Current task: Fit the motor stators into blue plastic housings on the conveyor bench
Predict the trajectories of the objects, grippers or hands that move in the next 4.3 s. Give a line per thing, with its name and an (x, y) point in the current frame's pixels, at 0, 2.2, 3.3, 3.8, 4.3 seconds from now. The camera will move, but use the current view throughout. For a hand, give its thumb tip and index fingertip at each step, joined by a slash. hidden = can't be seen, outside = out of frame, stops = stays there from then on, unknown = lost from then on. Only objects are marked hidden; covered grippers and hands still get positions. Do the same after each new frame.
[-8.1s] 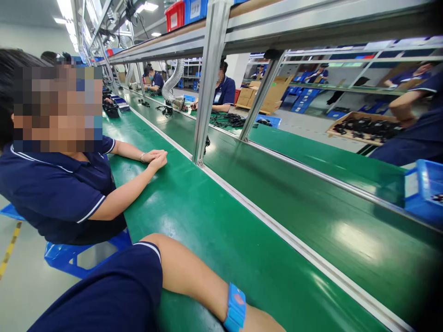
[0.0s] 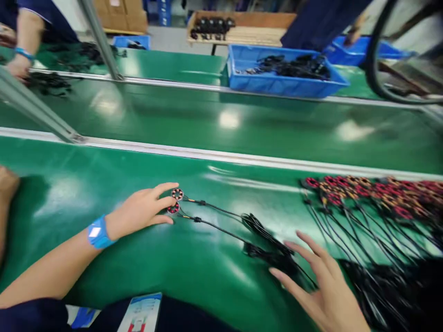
pair of stators with black cables: (258, 240) hidden hidden hidden (264, 189)

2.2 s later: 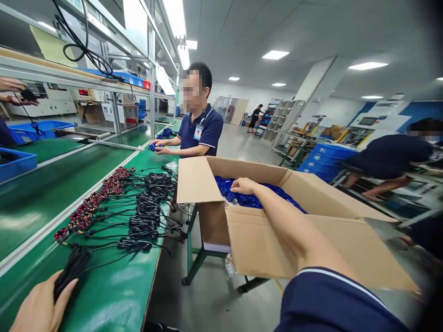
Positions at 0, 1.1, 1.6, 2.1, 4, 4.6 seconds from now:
single stator with black cable: hidden hidden hidden hidden (65, 235) (49, 259)
right hand: (229, 189)/(233, 190) (214, 181)/(215, 179) (215, 176)/(217, 175) (219, 154)/(215, 151) (62, 246)/(64, 235) (43, 269)/(48, 253)

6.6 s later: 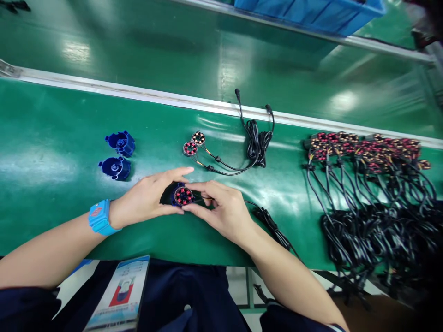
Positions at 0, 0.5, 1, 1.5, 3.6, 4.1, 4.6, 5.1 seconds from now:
single stator with black cable: (183, 196) (184, 194) (184, 194) (186, 195) (191, 189) (183, 189) (182, 191) (179, 189)
blue plastic housing: (179, 195) (180, 195) (183, 196) (188, 194) (189, 190) (183, 190) (183, 191) (180, 190)
left hand: (181, 210)/(192, 170) (183, 208)/(188, 176) (184, 209)/(185, 188) (185, 206)/(185, 189) (190, 199)/(187, 185) (192, 198)/(179, 187) (189, 195)/(179, 188) (187, 198)/(179, 184)
right hand: (186, 206)/(187, 188) (190, 205)/(190, 185) (192, 206)/(192, 183) (211, 199)/(208, 188) (197, 192)/(195, 185) (194, 195)/(190, 191) (196, 202)/(187, 192) (197, 202)/(186, 192)

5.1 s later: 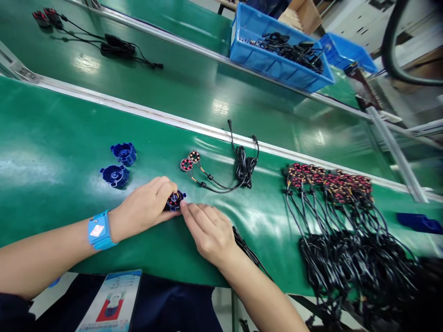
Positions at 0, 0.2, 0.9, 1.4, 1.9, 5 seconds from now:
blue plastic housing: (174, 201) (174, 201) (179, 193) (179, 193) (174, 196) hidden
left hand: (181, 209)/(175, 195) (180, 208)/(175, 194) (173, 207)/(178, 202) (174, 217)/(185, 207) (175, 207)/(169, 184) (318, 294)/(331, 281)
right hand: (189, 214)/(181, 203) (189, 215)/(178, 202) (184, 209)/(179, 197) (186, 207)/(191, 199) (180, 206)/(183, 194) unknown

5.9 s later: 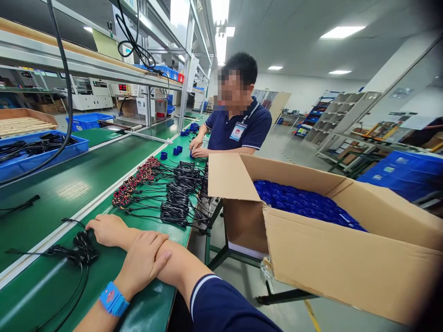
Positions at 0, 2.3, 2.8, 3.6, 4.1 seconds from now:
pair of stators with black cables: (14, 207) (14, 207) (33, 196) (26, 215) (42, 217)
left hand: (171, 251)/(170, 238) (65, 230)/(61, 221) outside (5, 289)/outside outside
right hand: (93, 230)/(86, 229) (60, 255)/(73, 257) (87, 245)/(92, 242) (78, 228)/(82, 222) (50, 209)/(45, 214)

